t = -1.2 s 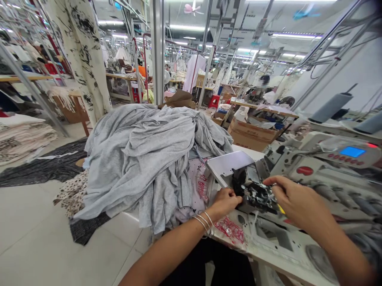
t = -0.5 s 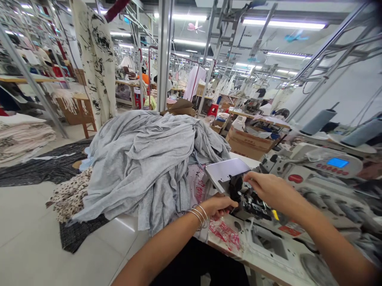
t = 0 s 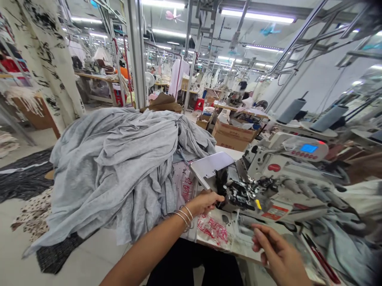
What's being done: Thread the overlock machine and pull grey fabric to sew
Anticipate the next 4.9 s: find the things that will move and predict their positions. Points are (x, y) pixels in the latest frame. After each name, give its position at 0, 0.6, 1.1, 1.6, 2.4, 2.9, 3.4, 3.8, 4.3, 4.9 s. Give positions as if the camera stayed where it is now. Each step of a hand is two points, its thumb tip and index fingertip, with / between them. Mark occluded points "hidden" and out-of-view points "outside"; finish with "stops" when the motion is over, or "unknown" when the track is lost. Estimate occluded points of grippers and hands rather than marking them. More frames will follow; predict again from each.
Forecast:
metal tweezers: hidden hidden hidden hidden (235, 229) (235, 227) (233, 231) (239, 229) (228, 194) (223, 187)
left hand: (223, 201)/(216, 201) (221, 200)/(219, 204) (217, 208)/(220, 204) (217, 209)/(222, 211) (225, 212)/(222, 204) (220, 196)/(220, 201) (222, 199)/(218, 202) (221, 199)/(218, 201) (219, 199)/(213, 198) (217, 200)/(212, 197)
right hand: (256, 231)/(252, 227) (231, 183)/(234, 190) (258, 220)/(259, 222) (246, 221)/(238, 225) (244, 223)/(238, 230) (245, 224)/(236, 229) (244, 224)/(237, 230) (249, 224)/(246, 231) (234, 190)/(234, 197) (230, 190)/(227, 196)

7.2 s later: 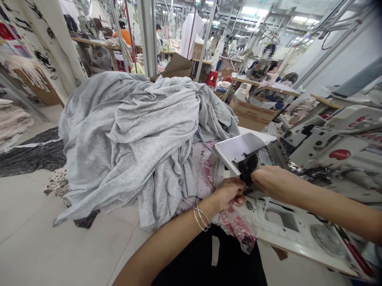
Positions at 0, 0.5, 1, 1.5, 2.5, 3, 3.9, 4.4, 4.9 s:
metal tweezers: hidden hidden hidden hidden hidden hidden (256, 182) (333, 201) hidden
left hand: (251, 187)/(241, 185) (247, 187)/(243, 184) (234, 184)/(237, 180) (232, 183)/(234, 180) (246, 187)/(252, 186) (243, 188)/(253, 186) (243, 189)/(252, 187) (235, 147)/(234, 137) (252, 156)/(248, 146)
right hand: (262, 179)/(262, 188) (259, 178)/(258, 187) (260, 180)/(260, 187) (260, 179)/(258, 186) (263, 179)/(259, 184) (264, 180)/(259, 184) (266, 182)/(261, 185) (340, 195)/(331, 190) unknown

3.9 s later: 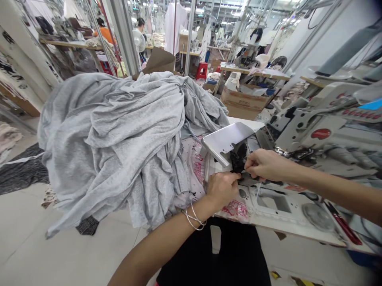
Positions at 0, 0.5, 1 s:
silver overlock cloth plate: (227, 137) (233, 134) (238, 141)
metal tweezers: (245, 171) (315, 182) hidden
left hand: (233, 179)/(242, 177) (221, 139)/(219, 129) (238, 146)/(233, 137)
right hand: (254, 171)/(249, 174) (320, 176)/(313, 171) unknown

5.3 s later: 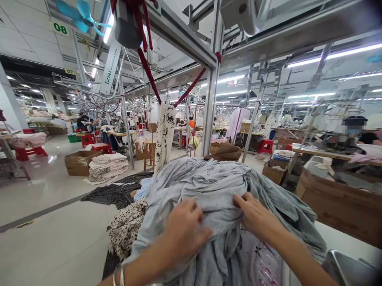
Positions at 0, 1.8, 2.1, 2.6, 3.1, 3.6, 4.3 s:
grey fabric piece: (212, 199) hidden outside outside hidden outside outside

